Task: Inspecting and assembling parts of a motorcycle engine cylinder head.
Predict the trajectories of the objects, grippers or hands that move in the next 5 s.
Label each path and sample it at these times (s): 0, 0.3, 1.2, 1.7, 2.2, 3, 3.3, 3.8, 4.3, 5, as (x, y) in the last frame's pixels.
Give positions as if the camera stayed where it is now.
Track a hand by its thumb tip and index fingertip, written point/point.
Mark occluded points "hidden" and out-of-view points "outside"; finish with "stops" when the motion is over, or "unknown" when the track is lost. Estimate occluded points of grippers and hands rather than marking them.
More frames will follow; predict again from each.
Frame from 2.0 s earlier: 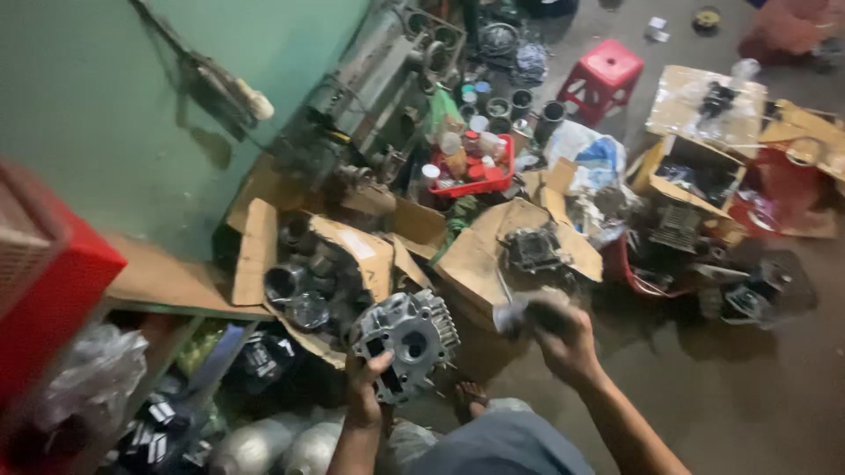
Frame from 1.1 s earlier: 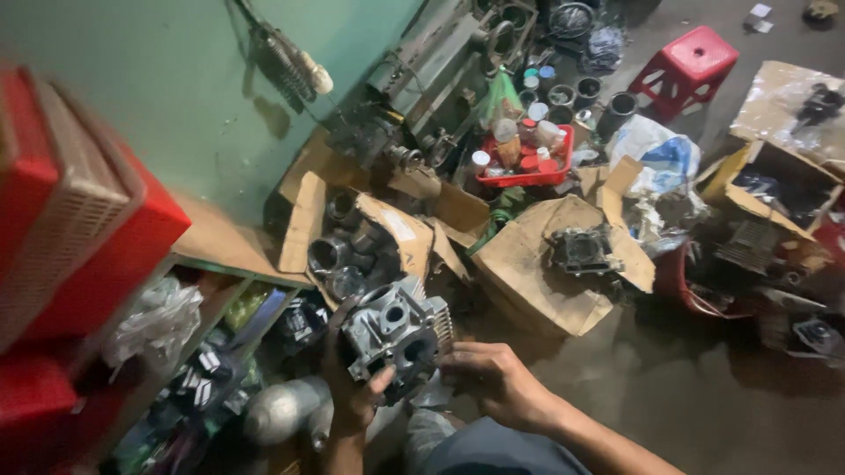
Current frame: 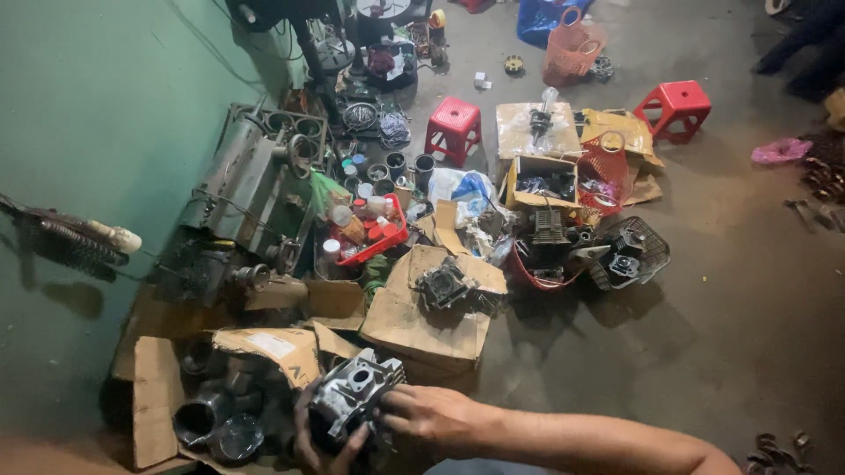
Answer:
finned aluminium cylinder head: (354, 400) (353, 400) (375, 416) (423, 418) (552, 422) (667, 260) (701, 209) (711, 173) (732, 112) outside
engine valve in clear plastic wrap: hidden hidden hidden hidden (547, 416) (669, 253) (700, 203) (709, 170) (730, 109) hidden
left hand: (363, 435)/(320, 381) (365, 433)/(322, 387) (395, 451)/(340, 397) (432, 447)/(392, 393) (542, 389)/(540, 406) (652, 268)/(682, 253) (687, 219)/(713, 206) (698, 189)/(720, 174) (734, 131)/(733, 100) outside
right hand: (407, 432)/(387, 413) (407, 432)/(387, 418) (403, 430)/(394, 398) (445, 442)/(445, 388) (585, 413)/(576, 400) (691, 270)/(666, 268) (729, 214)/(701, 219) (740, 167)/(721, 179) (758, 115)/(736, 123) outside

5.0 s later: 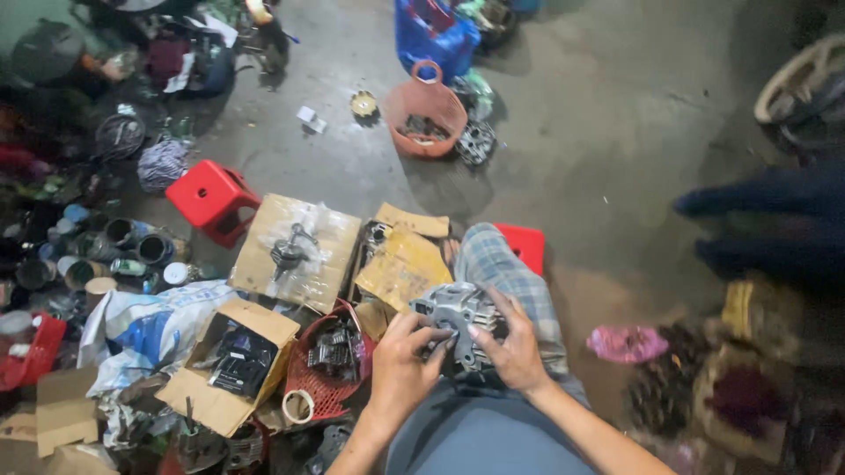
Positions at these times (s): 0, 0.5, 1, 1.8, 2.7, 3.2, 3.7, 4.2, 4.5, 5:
finned aluminium cylinder head: (456, 326) (415, 215) (387, 90) (210, 50) (86, 27) (101, 43) (131, 81) (152, 104) (154, 109) (126, 96)
engine valve in clear plastic wrap: hidden hidden (387, 96) (199, 48) outside hidden hidden hidden hidden hidden
left hand: (447, 347)/(447, 336) (430, 239)/(428, 230) (391, 113)/(383, 107) (204, 57)/(197, 57) outside (79, 86)/(60, 93) (191, 214)/(190, 212) (156, 123)/(163, 127) (153, 122)/(149, 126) (132, 93)/(118, 100)
right hand: (473, 332)/(482, 287) (435, 221)/(426, 188) (399, 88)/(384, 66) (216, 35)/(208, 25) (67, 2)/(72, 8) (104, 13)/(111, 24) (144, 54)/(148, 57) (144, 88)/(157, 79) (155, 108)/(165, 92) (141, 100)/(152, 82)

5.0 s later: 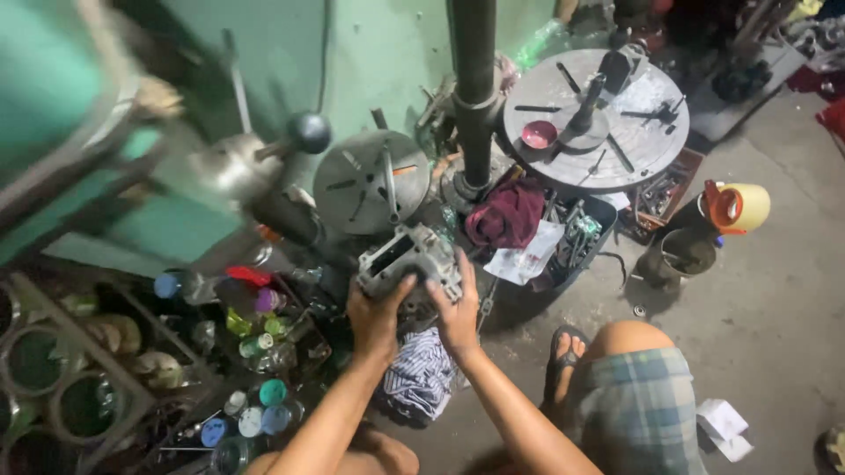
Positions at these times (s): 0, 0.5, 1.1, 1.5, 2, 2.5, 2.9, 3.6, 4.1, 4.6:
finned aluminium cylinder head: (411, 270) (414, 327) (363, 327) (306, 349) (283, 353) (320, 343) (317, 334) (333, 337) (336, 339) (336, 326)
steel socket tool: hidden hidden hidden hidden hidden hidden (421, 261) (391, 329) (394, 330) (444, 288)
left hand: (427, 281)/(394, 270) (419, 364)/(419, 297) (397, 339)/(369, 286) (299, 331)/(319, 330) (277, 360)/(302, 358) (323, 339)/(351, 336) (341, 307)/(368, 305) (342, 302)/(370, 298) (342, 303)/(372, 298) (362, 297)/(370, 284)
right hand: (429, 287)/(458, 253) (447, 265)/(434, 280) (390, 282)/(405, 292) (420, 291)/(432, 289) (389, 305)/(388, 296) (408, 278)/(413, 266) (430, 269)/(438, 257) (402, 342)/(401, 324) (394, 345)/(390, 324) (454, 282)/(454, 275)

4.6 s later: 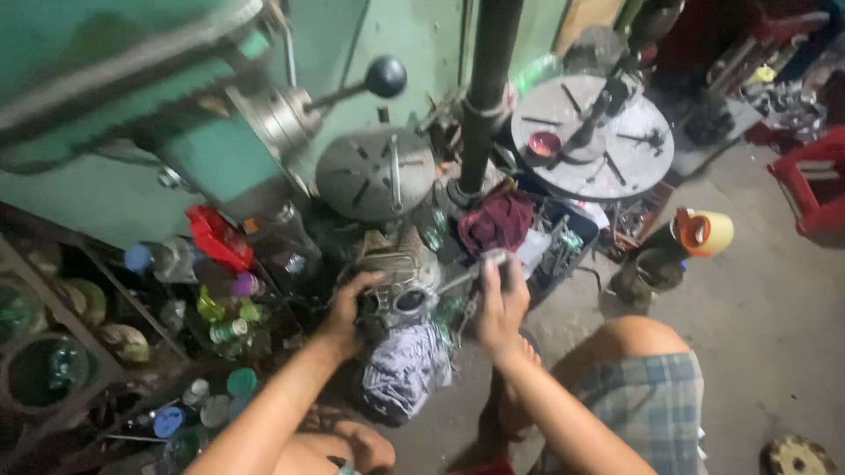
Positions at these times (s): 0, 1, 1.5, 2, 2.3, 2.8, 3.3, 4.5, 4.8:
finned aluminium cylinder head: (396, 284) (422, 359) (423, 367) (403, 332) (410, 359) (475, 362) (467, 358) stops
steel socket tool: (467, 276) (452, 423) stops
left hand: (389, 275)/(392, 265) (396, 372)/(427, 290) (399, 403)/(434, 306) (388, 370)/(397, 286) (394, 365)/(417, 323) (457, 393)/(482, 340) (415, 267)/(383, 232) (345, 289)/(339, 249) (354, 277)/(346, 252)
right hand: (482, 268)/(480, 263) (427, 350)/(424, 352) (453, 356)/(456, 350) (450, 225)/(447, 229) (432, 190)/(431, 193) (434, 186)/(428, 185) (408, 223)/(403, 216) (368, 284)/(359, 269) (380, 255)/(378, 238)

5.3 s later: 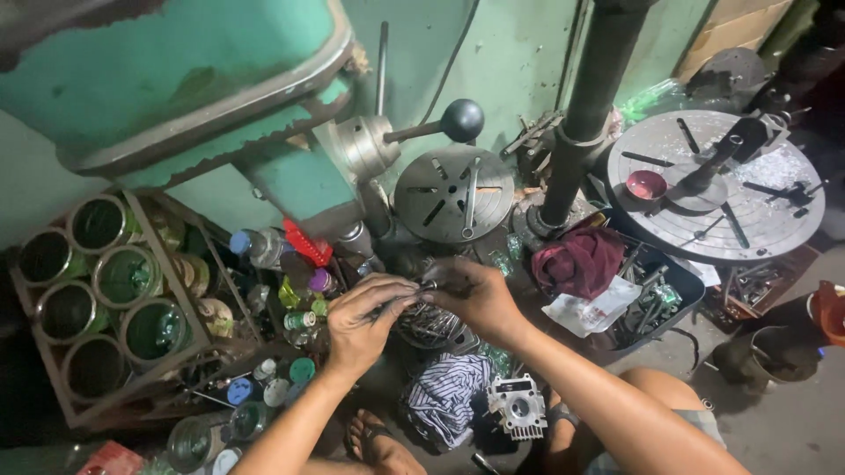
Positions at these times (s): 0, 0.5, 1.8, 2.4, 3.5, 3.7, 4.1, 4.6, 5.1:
finned aluminium cylinder head: (518, 406) (518, 406) (518, 406) (511, 394) (512, 425) (510, 419) (495, 414) stops
left hand: (412, 296)/(413, 294) (416, 289)/(416, 289) (442, 381)/(446, 361) (505, 433)/(508, 365) (512, 418)/(521, 401) (502, 431)/(522, 397) (379, 308)/(364, 306) (326, 230)/(321, 228) (318, 294)/(308, 285)
right hand: (418, 300)/(422, 274) (416, 303)/(420, 281) (484, 233)/(491, 222) (489, 221)/(485, 209) (460, 259)/(462, 245) (459, 265)/(456, 243) (456, 270)/(461, 256) (438, 280)/(442, 277) (409, 276)/(412, 272)

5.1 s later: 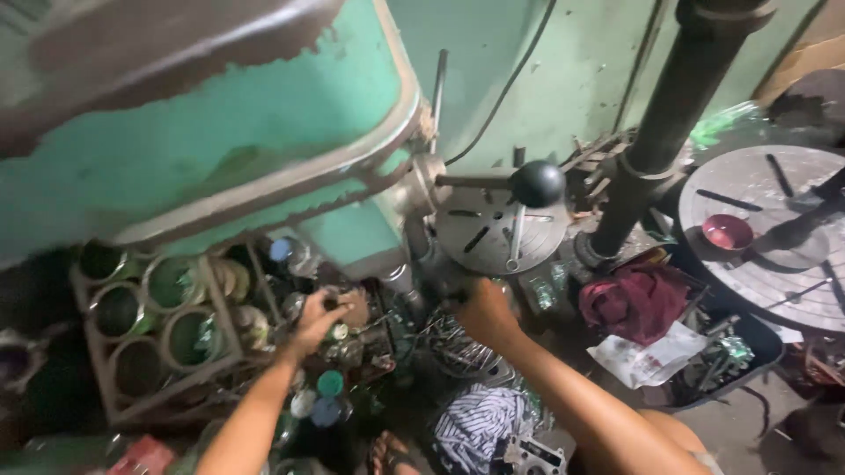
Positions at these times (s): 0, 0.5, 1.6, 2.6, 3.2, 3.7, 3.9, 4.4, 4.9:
finned aluminium cylinder head: (531, 458) (531, 458) (531, 458) (531, 458) (530, 449) (526, 436) (535, 411) (554, 455) (555, 443)
left hand: (352, 303)/(343, 292) (365, 325)/(355, 300) (358, 318)/(349, 306) (436, 400)/(442, 383) (507, 474)/(529, 408) (527, 453)/(508, 380) (521, 437)/(517, 342) (549, 449)/(524, 342) (536, 454)/(516, 337)
right hand: (453, 303)/(456, 298) (427, 286)/(431, 275) (420, 289)/(424, 273) (496, 239)/(503, 228) (579, 259)/(572, 247) (582, 323)/(580, 301) (582, 376)/(577, 345) (568, 423)/(561, 398) (561, 417)/(546, 390)

